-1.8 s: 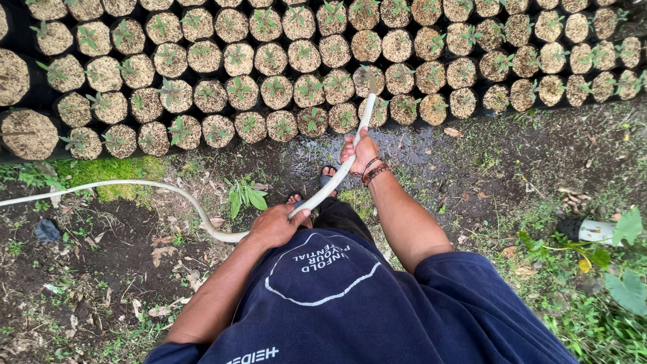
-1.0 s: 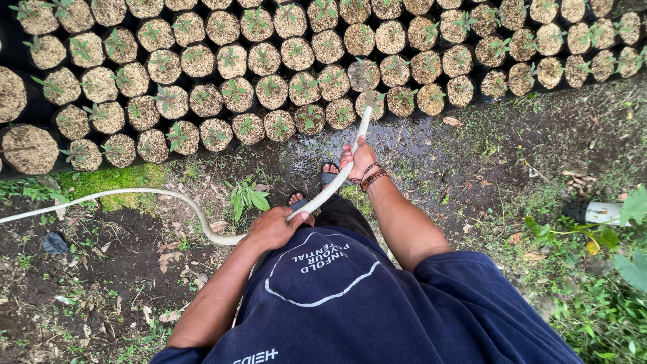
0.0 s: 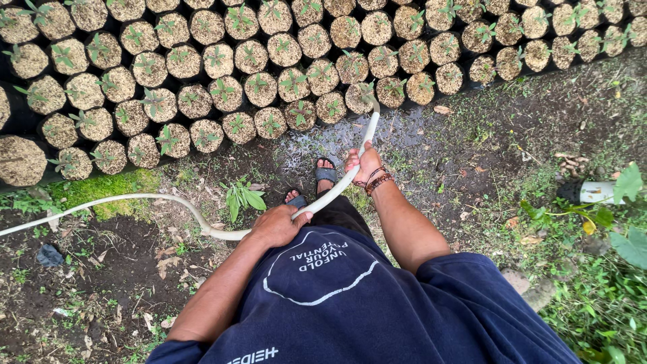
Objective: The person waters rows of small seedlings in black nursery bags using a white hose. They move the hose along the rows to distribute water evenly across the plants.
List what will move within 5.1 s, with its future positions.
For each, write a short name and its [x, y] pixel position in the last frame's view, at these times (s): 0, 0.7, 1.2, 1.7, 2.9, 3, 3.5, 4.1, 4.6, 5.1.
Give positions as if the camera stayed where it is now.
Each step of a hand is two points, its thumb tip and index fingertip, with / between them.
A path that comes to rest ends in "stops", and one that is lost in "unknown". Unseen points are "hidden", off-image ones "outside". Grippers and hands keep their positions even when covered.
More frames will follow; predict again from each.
right hand: [370, 142]/[354, 152] [368, 145]/[351, 155] [357, 141]/[341, 151] [363, 135]/[346, 146] [373, 146]/[356, 156] [376, 145]/[358, 154] [382, 147]/[364, 154] [380, 146]/[362, 154] [381, 146]/[363, 154] [391, 144]/[373, 150]

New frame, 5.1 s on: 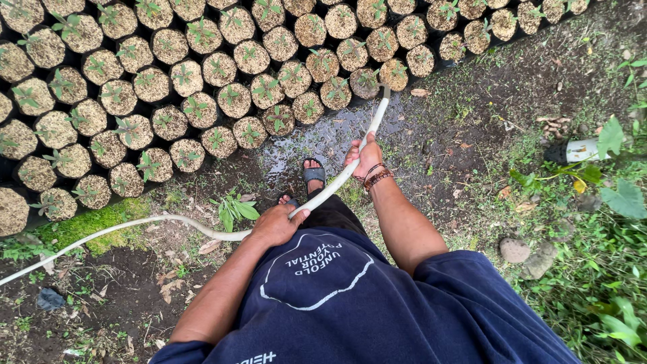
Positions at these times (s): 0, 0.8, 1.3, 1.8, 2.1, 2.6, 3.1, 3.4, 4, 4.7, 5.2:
white garden hose: [326, 193] [319, 195] [317, 194] [314, 193] [311, 190] [308, 185] [310, 186] [310, 188] [309, 191] [303, 188] [303, 184]
left hand: [307, 212]/[296, 216] [303, 216]/[292, 218] [302, 214]/[291, 218] [300, 215]/[295, 224] [296, 213]/[293, 221] [294, 207]/[284, 212] [294, 208]/[282, 214] [294, 211]/[281, 206] [292, 212]/[281, 209] [287, 213]/[279, 213] [288, 207]/[280, 213]
right hand: [373, 134]/[356, 144] [363, 134]/[347, 146] [361, 130]/[345, 142] [356, 122]/[339, 136] [351, 118]/[335, 132] [351, 112]/[334, 125] [356, 116]/[338, 128] [356, 119]/[339, 133] [353, 123]/[336, 135] [342, 113]/[327, 128] [345, 109]/[328, 123]

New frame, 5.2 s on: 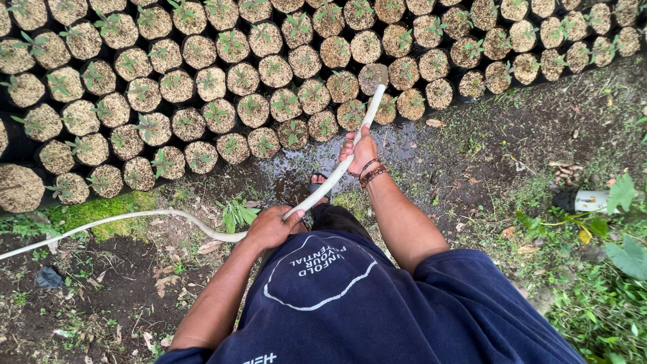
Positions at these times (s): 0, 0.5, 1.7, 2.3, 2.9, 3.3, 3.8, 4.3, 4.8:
white garden hose: [319, 193] [313, 192] [299, 183] [299, 178] [300, 169] [301, 172] stops
left hand: [304, 213]/[294, 219] [296, 212]/[284, 216] [276, 210]/[271, 214] [281, 203]/[271, 211] [281, 193]/[271, 196] [281, 196]/[270, 193] [279, 203]/[272, 208] stops
right hand: [368, 126]/[350, 137] [360, 131]/[343, 143] [344, 121]/[327, 132] [344, 110]/[329, 123] [349, 99]/[331, 111] [349, 106]/[331, 118] [339, 110]/[324, 123] [338, 105]/[322, 119] [343, 109]/[327, 124]

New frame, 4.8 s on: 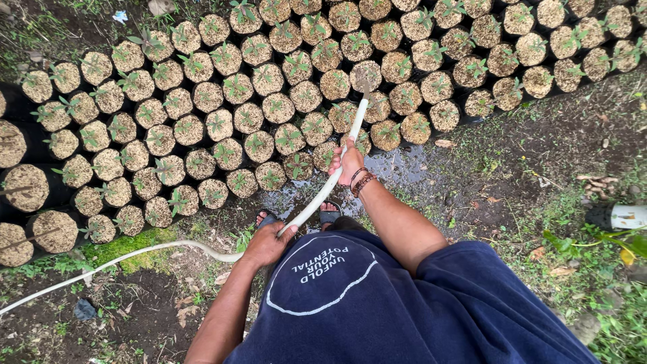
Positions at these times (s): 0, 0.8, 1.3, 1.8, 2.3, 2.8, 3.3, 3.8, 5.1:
white garden hose: [314, 203] [315, 199] [310, 196] [305, 192] [303, 184] [308, 178] [310, 185] [305, 192] [317, 192]
left hand: [297, 227]/[288, 231] [297, 223]/[288, 227] [292, 224]/[288, 226] [289, 221]/[283, 229] [287, 211]/[278, 211] [290, 206]/[282, 214] [292, 213]/[284, 215] [288, 221]/[282, 223] [296, 219]/[289, 223]
right hand: [353, 138]/[338, 152] [358, 130]/[341, 144] [348, 124]/[333, 138] [339, 116]/[325, 132] [338, 105]/[324, 122] [348, 102]/[331, 118] [349, 113]/[333, 128] [337, 116]/[324, 132] [360, 123]/[344, 136]

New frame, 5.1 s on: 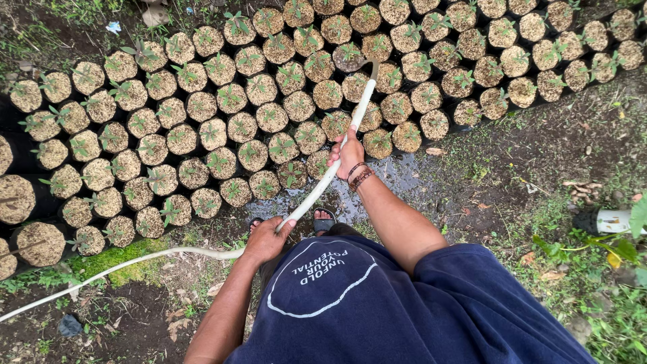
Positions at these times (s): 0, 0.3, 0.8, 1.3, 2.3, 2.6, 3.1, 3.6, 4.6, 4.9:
white garden hose: [313, 195] [317, 194] [320, 194] [321, 198] [327, 191] [323, 189] [321, 191] [321, 193] [335, 204] [340, 204]
left hand: [293, 222]/[287, 226] [297, 219]/[288, 218] [298, 220]/[290, 221] [300, 223]/[291, 225] [305, 218]/[297, 219] [301, 218]/[291, 217] [300, 218]/[294, 223] [301, 219]/[292, 216] [310, 226]/[302, 230] [315, 226]/[306, 228]
right hand: [354, 127]/[339, 140] [362, 128]/[345, 140] [364, 130]/[348, 141] [365, 136]/[348, 147] [372, 128]/[356, 138] [367, 124]/[350, 136] [363, 128]/[347, 139] [361, 127]/[345, 141] [388, 151]/[370, 160] [395, 155]/[378, 163]

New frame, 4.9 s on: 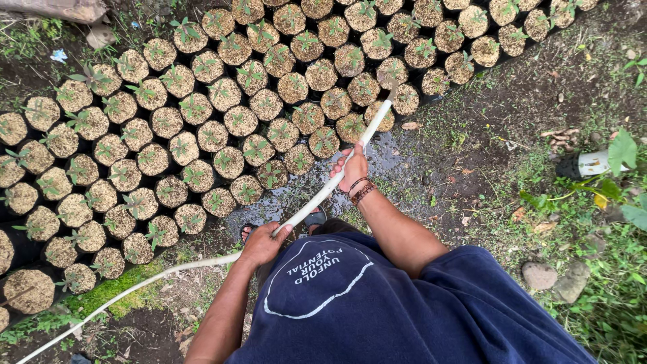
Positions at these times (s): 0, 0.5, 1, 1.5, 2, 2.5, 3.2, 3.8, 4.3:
white garden hose: [314, 201] [320, 198] [322, 188] [316, 186] [317, 184] [317, 187] [313, 193] [311, 191] [314, 196]
left hand: [291, 227]/[284, 230] [296, 221]/[287, 222] [297, 213]/[288, 216] [293, 212]/[281, 210] [291, 210]/[281, 210] [291, 215]/[283, 218] [288, 220]/[278, 218] [289, 216]/[275, 212] [291, 221]/[282, 225]
right hand: [362, 144]/[346, 154] [371, 141]/[354, 151] [372, 128]/[355, 137] [365, 125]/[347, 135] [366, 122]/[349, 133] [365, 129]/[350, 138] [361, 132]/[343, 143] [359, 131]/[343, 142] [364, 139]/[347, 149]

